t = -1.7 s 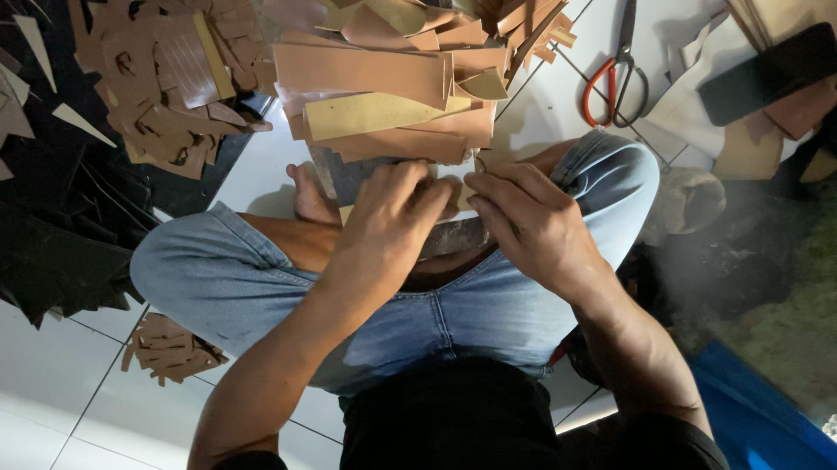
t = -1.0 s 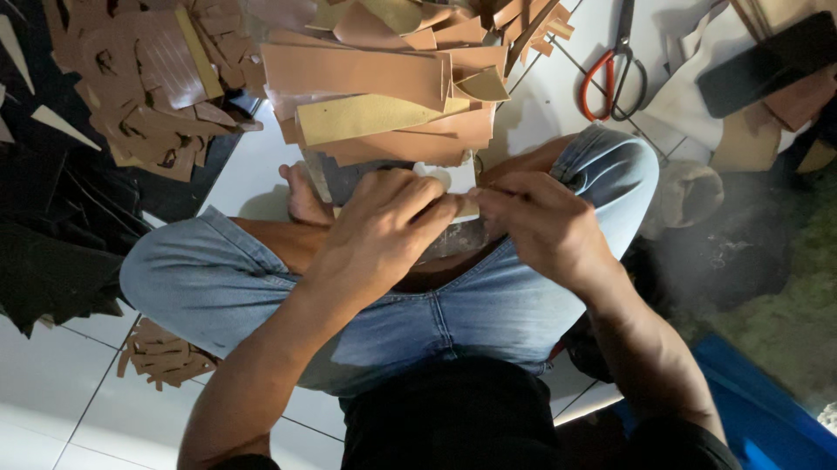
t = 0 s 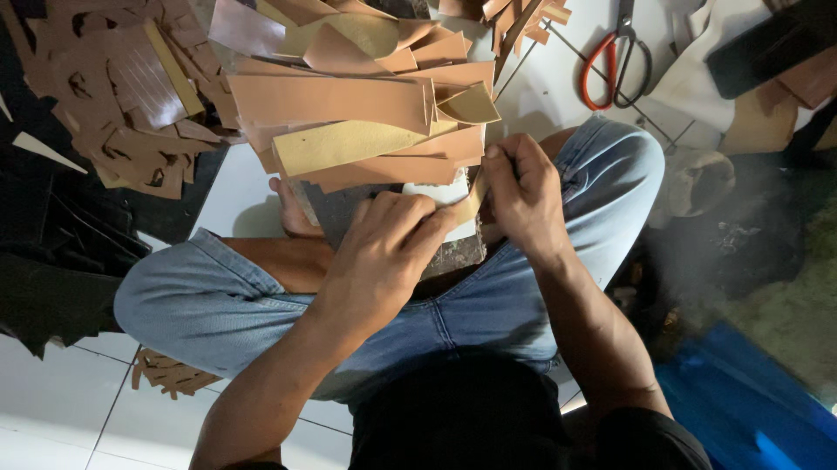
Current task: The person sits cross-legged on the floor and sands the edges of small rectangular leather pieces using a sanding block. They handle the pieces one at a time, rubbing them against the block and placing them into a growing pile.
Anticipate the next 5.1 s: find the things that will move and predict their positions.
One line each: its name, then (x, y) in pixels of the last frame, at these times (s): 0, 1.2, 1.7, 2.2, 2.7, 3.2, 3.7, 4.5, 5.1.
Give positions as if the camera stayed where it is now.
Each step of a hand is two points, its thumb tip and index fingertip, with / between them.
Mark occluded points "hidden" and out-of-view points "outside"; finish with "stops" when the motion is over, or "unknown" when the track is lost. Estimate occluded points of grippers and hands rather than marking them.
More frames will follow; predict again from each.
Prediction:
tan leather strip: (467, 208) (480, 204) (455, 209) (450, 211) (461, 205) (461, 210) (475, 195) (581, 70) hidden
left hand: (434, 246)/(454, 214) (465, 231)/(468, 198) (432, 238)/(435, 198) (426, 248)/(439, 210) (438, 242)/(452, 207) (430, 247)/(454, 211) (437, 244)/(459, 204) (433, 202)/(444, 173) (378, 153)/(376, 122)
right hand: (491, 150)/(491, 158) (424, 325)/(446, 304) (475, 209)/(463, 182) (493, 218)/(466, 195) (471, 180)/(472, 181) (486, 164)/(484, 173) (497, 138)/(497, 149) (601, 49)/(600, 55) (536, 114)/(545, 91)

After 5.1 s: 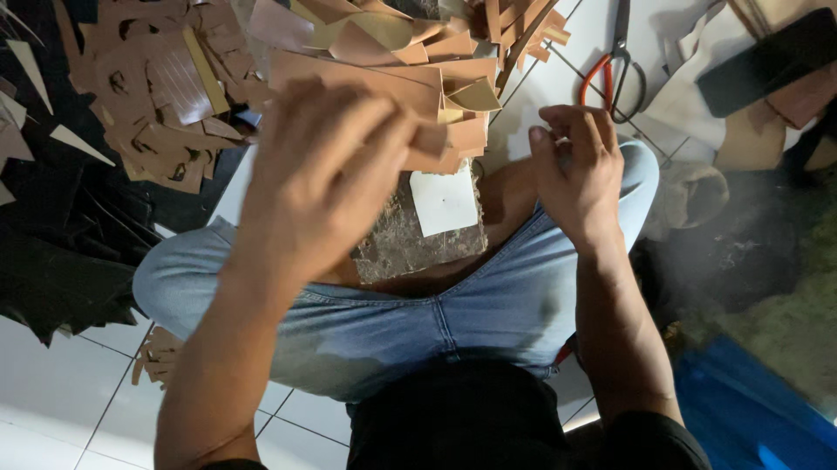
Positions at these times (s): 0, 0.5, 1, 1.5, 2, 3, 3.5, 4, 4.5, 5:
tan leather strip: (429, 138) (454, 207) (461, 213) (475, 203) (470, 209) (500, 183) (490, 205) (459, 207) (456, 212) (474, 210)
left hand: (401, 147)/(402, 117) (425, 225)/(438, 190) (434, 230)/(451, 201) (448, 232)/(457, 201) (439, 238)/(455, 208) (470, 234)/(481, 199) (468, 235)/(476, 211) (441, 233)/(447, 194) (436, 242)/(451, 214) (456, 242)/(472, 203)
right hand: (540, 129)/(549, 109) (473, 207)/(468, 188) (486, 224)/(475, 197) (506, 193)/(502, 181) (489, 172)/(486, 180) (536, 109)/(533, 124) (446, 338)/(470, 313) (484, 209)/(472, 182) (488, 229)/(471, 198) (487, 194)/(489, 194)

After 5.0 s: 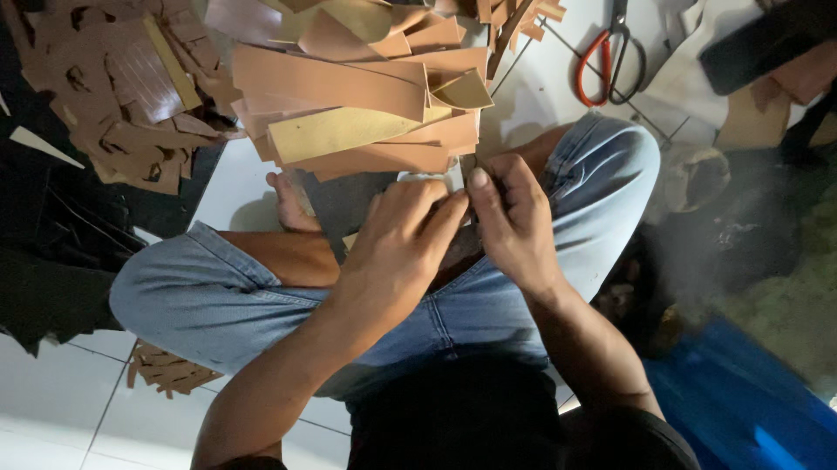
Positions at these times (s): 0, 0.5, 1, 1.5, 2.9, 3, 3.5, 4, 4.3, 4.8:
tan leather strip: (466, 198) (459, 207) (479, 187) (481, 167) hidden hidden hidden hidden hidden hidden
tan leather strip: hidden hidden hidden hidden (426, 185) (426, 187) (429, 192) (448, 200) (451, 205) (463, 197)
left hand: (447, 235)/(463, 193) (429, 240)/(450, 210) (431, 237)/(463, 196) (434, 228)/(465, 186) (397, 227)/(404, 205) (400, 231)/(408, 209) (380, 217)/(383, 194) (426, 223)/(432, 185) (424, 230)/(432, 203) (438, 226)/(438, 196)
right hand: (478, 179)/(481, 178) (485, 169)/(485, 174) (497, 141)/(500, 146) (506, 97)/(510, 105) (469, 183)/(468, 154) (467, 189)/(464, 165) (462, 191)/(467, 163) (470, 196)/(465, 180) (491, 206)/(467, 193) (485, 162)/(479, 163)

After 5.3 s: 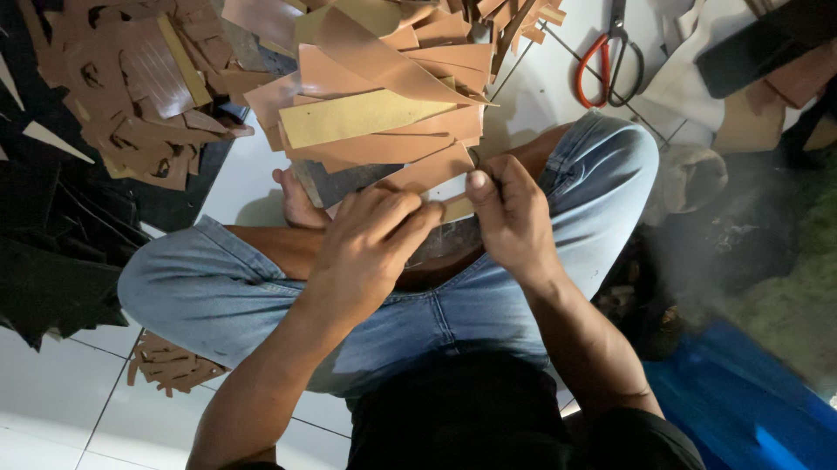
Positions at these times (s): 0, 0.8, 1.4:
tan leather strip: (455, 208) (478, 195) (539, 136)
left hand: (420, 234)/(436, 208) (427, 231)/(445, 201) (464, 230)/(469, 190)
right hand: (473, 175)/(479, 182) (500, 142)/(500, 158) (591, 99)/(594, 110)

